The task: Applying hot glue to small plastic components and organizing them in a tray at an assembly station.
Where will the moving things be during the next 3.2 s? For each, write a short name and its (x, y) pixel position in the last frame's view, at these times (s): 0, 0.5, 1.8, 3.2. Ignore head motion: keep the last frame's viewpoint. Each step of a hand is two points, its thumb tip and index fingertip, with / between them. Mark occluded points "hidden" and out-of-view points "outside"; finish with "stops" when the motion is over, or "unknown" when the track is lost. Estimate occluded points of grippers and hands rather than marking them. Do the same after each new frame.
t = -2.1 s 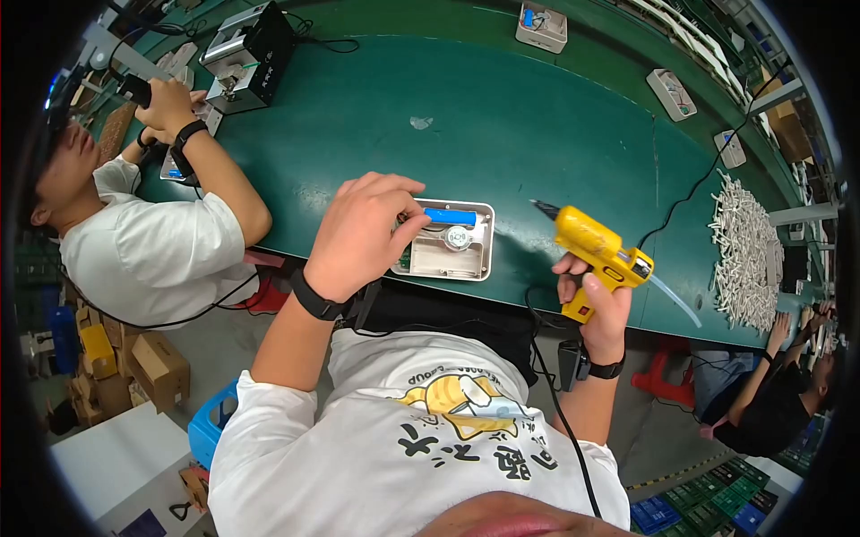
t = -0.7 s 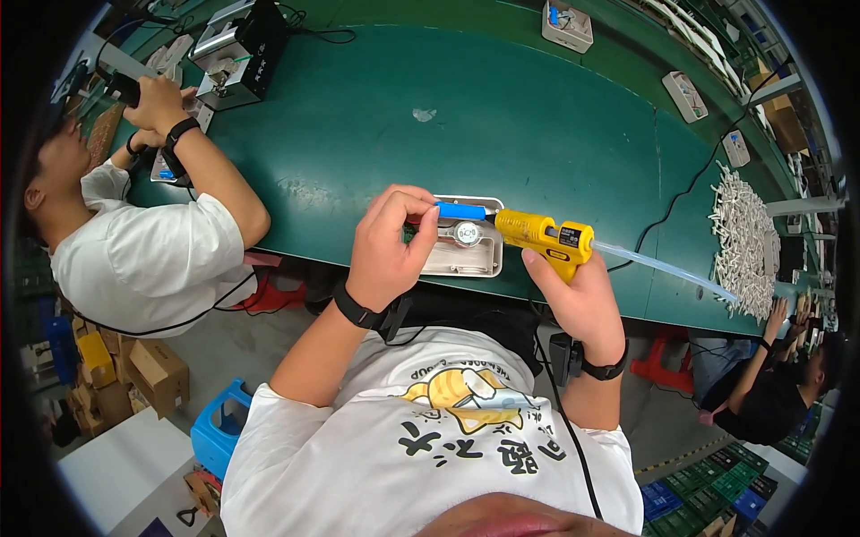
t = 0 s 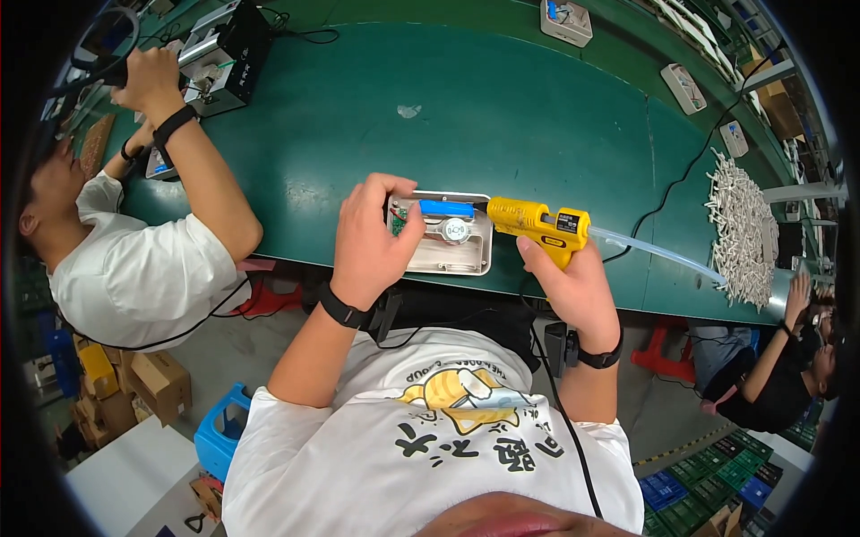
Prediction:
yellow hot glue gun: (539, 223) (549, 241) (540, 247) (620, 234)
white plastic housing with electronics: (441, 234) (448, 235) (442, 230) (462, 221)
blue cylindrical battery: (446, 208) (455, 210) (446, 206) (464, 196)
left hand: (416, 207)/(413, 199) (430, 201)/(433, 189) (425, 205)/(430, 193) (409, 180)/(432, 177)
right hand: (519, 245)/(521, 228) (530, 262)/(530, 246) (514, 272)/(529, 267) (600, 247)/(593, 231)

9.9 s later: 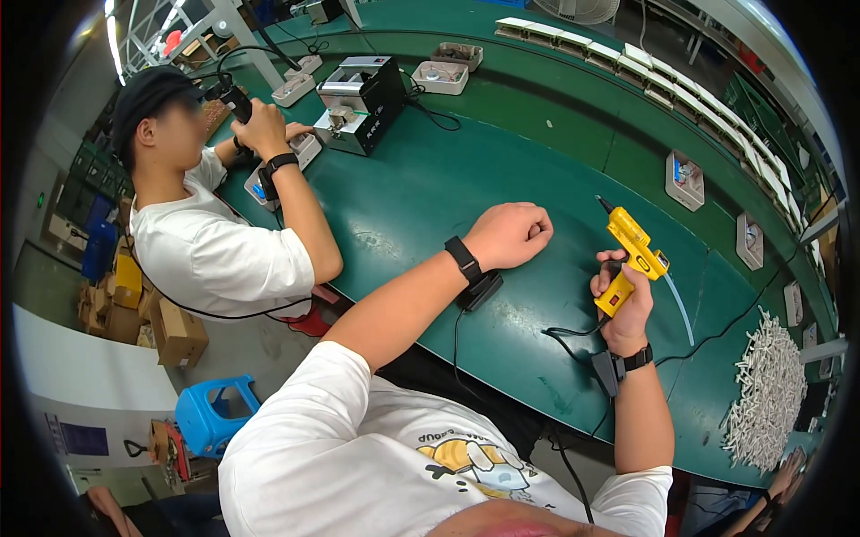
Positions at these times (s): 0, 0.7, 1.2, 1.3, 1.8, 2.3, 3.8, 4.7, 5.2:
yellow hot glue gun: (636, 246) (640, 245) (640, 254) (641, 253) (643, 258) (652, 249) (647, 250) (516, 332) (562, 354)
white plastic housing with electronics: (441, 77) (441, 77) (441, 77) (452, 77) (461, 87) (474, 258) (484, 335) stops
white plastic housing with electronics: (458, 55) (458, 55) (458, 55) (465, 48) (493, 57) (482, 193) (472, 202) stops
blue cylindrical battery: hidden hidden hidden hidden (456, 87) (490, 241) (493, 319) (466, 293) (483, 306)
left hand: (548, 237)/(543, 236) (540, 179)/(536, 180) (461, 60)/(459, 51) (458, 58)/(457, 51) (480, 69)/(484, 67) (463, 231)/(467, 230) (473, 315)/(470, 311) (453, 302)/(458, 283) (471, 312)/(476, 295)
right hand: (627, 266)/(616, 254) (633, 262)/(621, 252) (630, 273)/(620, 262) (632, 274)/(621, 262) (636, 279)/(625, 268) (651, 265)/(636, 254) (651, 266)/(635, 255) (499, 352)/(504, 336) (540, 372)/(546, 357)

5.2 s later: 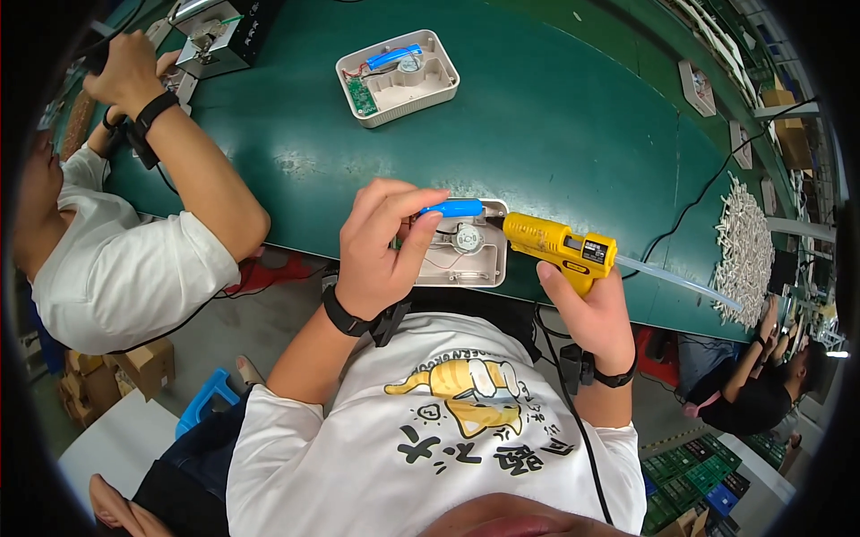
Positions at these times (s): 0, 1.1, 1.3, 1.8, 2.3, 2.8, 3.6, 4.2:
yellow hot glue gun: (560, 246) (559, 243) (560, 250) (565, 235) (566, 244) (563, 254) (518, 240) (602, 241)
blue cylindrical battery: (453, 208) (468, 211) (473, 214) (470, 212) (468, 212) (467, 208) (447, 201) (468, 208)
left hand: (437, 219)/(439, 195) (440, 211)/(442, 195) (448, 216)/(450, 197) (444, 200)/(450, 184) (446, 206)/(454, 192) (444, 206)/(454, 190) (414, 214)/(448, 184) (406, 209)/(440, 184)
right hand: (541, 274)/(540, 253) (539, 268)/(540, 251) (541, 278)/(542, 256) (543, 261)/(543, 238) (545, 270)/(551, 256) (537, 277)/(551, 278) (495, 270)/(510, 262) (578, 267)/(576, 252)

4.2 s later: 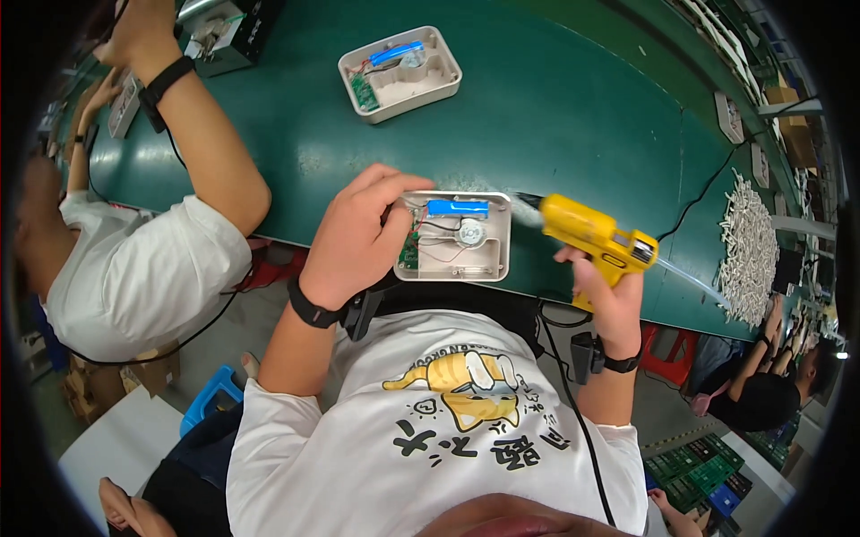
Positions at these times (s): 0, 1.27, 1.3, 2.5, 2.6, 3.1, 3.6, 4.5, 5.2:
yellow hot glue gun: (598, 238) (656, 247) (656, 246) (515, 228) (522, 224) (514, 230) (567, 236) (561, 240) (557, 249)
white plastic housing with electronics: (453, 236) (619, 26) stops
white plastic housing with electronics: (399, 74) (458, 231) (456, 230) (462, 238) stops
blue cylindrical battery: (458, 207) outside outside outside outside outside hidden hidden hidden
blue cylindrical battery: (396, 54) (463, 204) (461, 204) (435, 184) (438, 185) (441, 185) (458, 199) (459, 203) (460, 208)
left hand: (397, 209)/(431, 183) (440, 254)/(441, 189) (434, 243)/(430, 190) (414, 214)/(403, 215) (416, 214)/(405, 215) (421, 214)/(407, 216) (435, 215)/(431, 203) stops
right hand: (573, 265)/(572, 249) (641, 269)/(634, 250) (640, 268)/(633, 249) (497, 260)/(501, 247) (499, 258)/(504, 248) (497, 259)/(499, 239) (541, 266)/(550, 255) (541, 277)/(547, 265) (534, 274)/(545, 272)

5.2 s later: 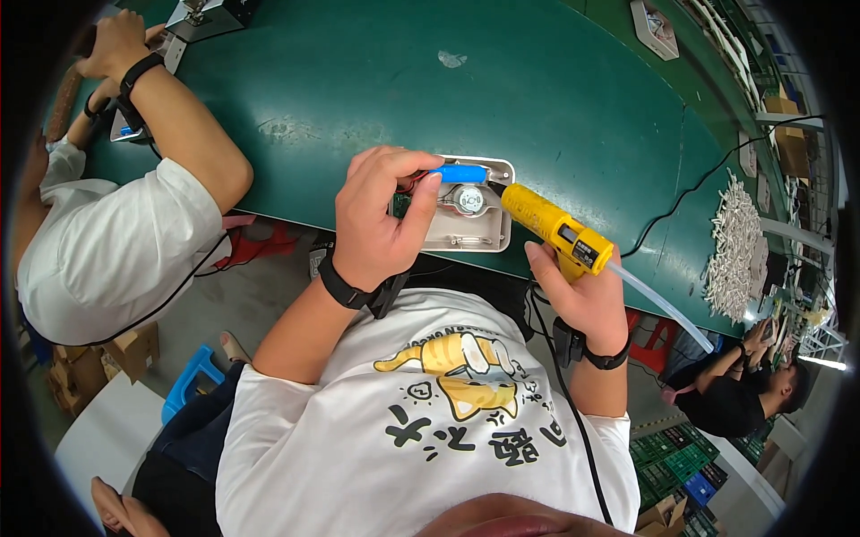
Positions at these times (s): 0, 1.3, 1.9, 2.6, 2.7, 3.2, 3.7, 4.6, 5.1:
yellow hot glue gun: (558, 228) (562, 229) (569, 210) (568, 209) (572, 216) (563, 223) (534, 214) (500, 192) (624, 208)
white plastic housing with electronics: (461, 204) (461, 204) (457, 198) (454, 197) (455, 198) (455, 199) (451, 199) (435, 195) (439, 206)
blue cylindrical battery: (460, 173) (462, 174) (462, 172) (458, 170) (458, 171) (461, 172) (454, 170) (431, 166) (443, 176)
left hand: (430, 178)/(432, 163) (437, 179)/(438, 165) (435, 157)/(436, 140) (439, 164)/(435, 153) (438, 165)/(434, 154) (440, 168)/(435, 153) (413, 175)/(434, 145) (389, 175)/(422, 139) (376, 177)/(410, 151)
right hand: (531, 253)/(543, 252) (535, 249)/(541, 246) (544, 237)/(543, 209) (541, 234)/(548, 218) (542, 243)/(548, 230) (535, 245)/(545, 235) (509, 246)/(522, 242) (475, 233)/(486, 218) (595, 238)/(588, 229)

